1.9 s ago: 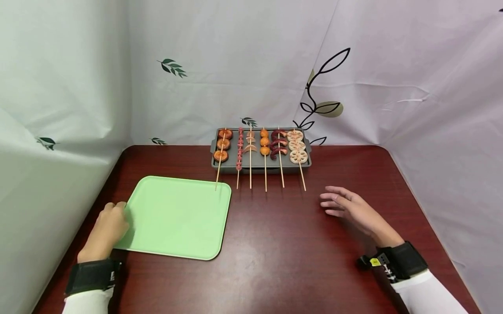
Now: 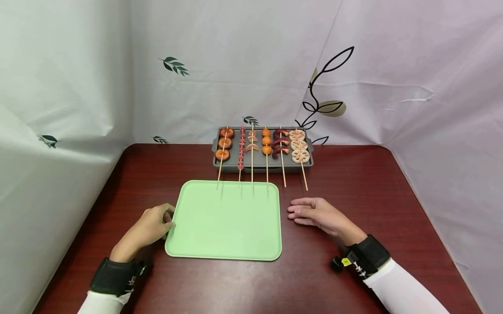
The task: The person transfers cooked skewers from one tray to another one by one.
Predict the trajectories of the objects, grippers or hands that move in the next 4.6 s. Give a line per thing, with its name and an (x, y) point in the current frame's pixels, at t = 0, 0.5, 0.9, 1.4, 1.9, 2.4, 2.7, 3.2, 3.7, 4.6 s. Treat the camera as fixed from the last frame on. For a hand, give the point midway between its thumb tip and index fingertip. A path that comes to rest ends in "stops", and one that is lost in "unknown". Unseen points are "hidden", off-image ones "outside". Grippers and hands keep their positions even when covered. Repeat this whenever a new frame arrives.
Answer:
light green plastic tray: (226, 219) (230, 219) (232, 218) (243, 217) (251, 216) (260, 215) stops
left hand: (174, 221) (178, 221) (180, 221) (191, 220) (200, 220) (209, 218) (211, 217) (210, 217) (205, 192) (215, 171)
right hand: (296, 209) (287, 211) (286, 212) (295, 211) (304, 210) (312, 208) stops

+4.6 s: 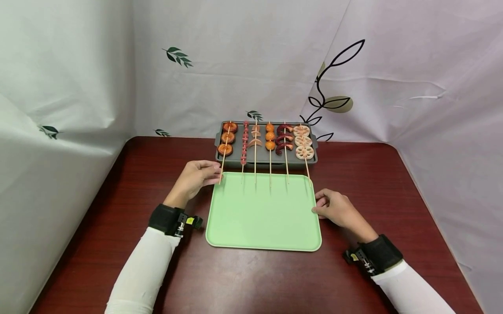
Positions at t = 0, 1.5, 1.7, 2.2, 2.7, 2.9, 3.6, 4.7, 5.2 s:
skewer with three brown mushroom caps: (225, 149) (224, 150) (224, 151) (225, 153) (225, 162) (222, 165) (220, 182) (219, 207) (218, 210)
left hand: (218, 166) (223, 170) (223, 170) (222, 177) (221, 187) (221, 192) (217, 214) (214, 240) (215, 241)

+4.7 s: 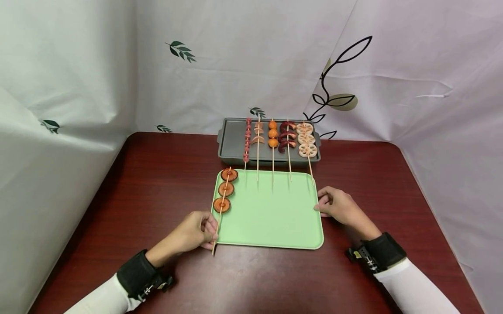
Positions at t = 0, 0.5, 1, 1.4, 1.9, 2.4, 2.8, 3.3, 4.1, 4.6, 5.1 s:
left hand: (216, 238) (217, 238) (217, 237) (216, 235) (213, 213) (223, 186) (233, 176) (242, 171) (246, 170) (246, 171) (245, 176)

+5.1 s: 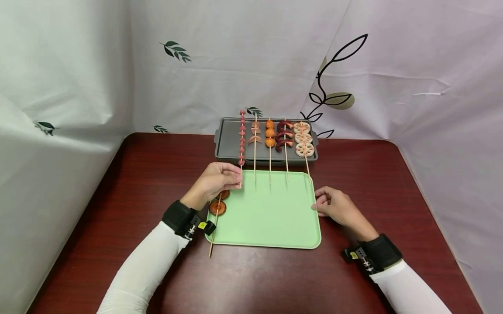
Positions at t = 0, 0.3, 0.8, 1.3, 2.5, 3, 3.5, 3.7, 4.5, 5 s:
skewer with small red meat pieces: (242, 146) (243, 151) (243, 160) (241, 175) (240, 206) (235, 207) stops
left hand: (242, 176) (241, 184) (241, 197) (240, 215) (236, 247) (233, 245) (231, 247) (230, 248) (225, 223) (219, 196)

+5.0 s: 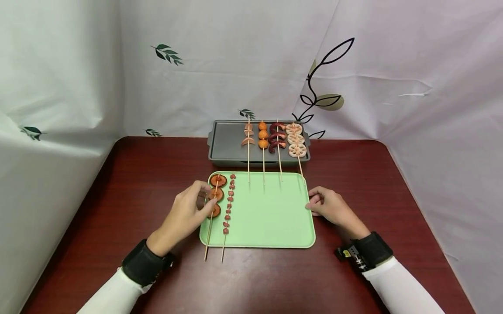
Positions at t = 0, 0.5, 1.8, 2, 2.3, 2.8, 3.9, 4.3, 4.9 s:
skewer with three pale shrimp: (248, 141) (248, 141) (248, 141) (248, 141) (249, 142) (249, 142) (246, 153) (245, 164) (244, 178)
left hand: (214, 198) (221, 181) (249, 170) (250, 168) (251, 167) (252, 168) (247, 189) (247, 201) (242, 219)

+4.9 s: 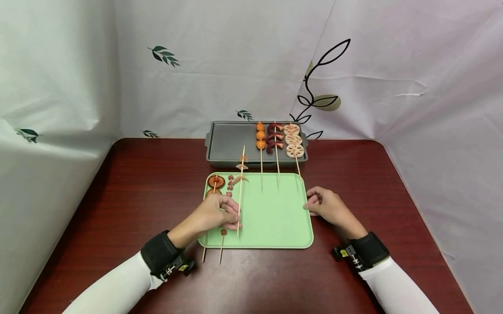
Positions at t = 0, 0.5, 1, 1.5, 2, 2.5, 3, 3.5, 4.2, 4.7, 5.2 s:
skewer with three pale shrimp: (241, 179) (239, 195) (240, 202) stops
left hand: (239, 220) (236, 236) (237, 239) (236, 236) (234, 238) (225, 214) (199, 188) (200, 194) (203, 199) stops

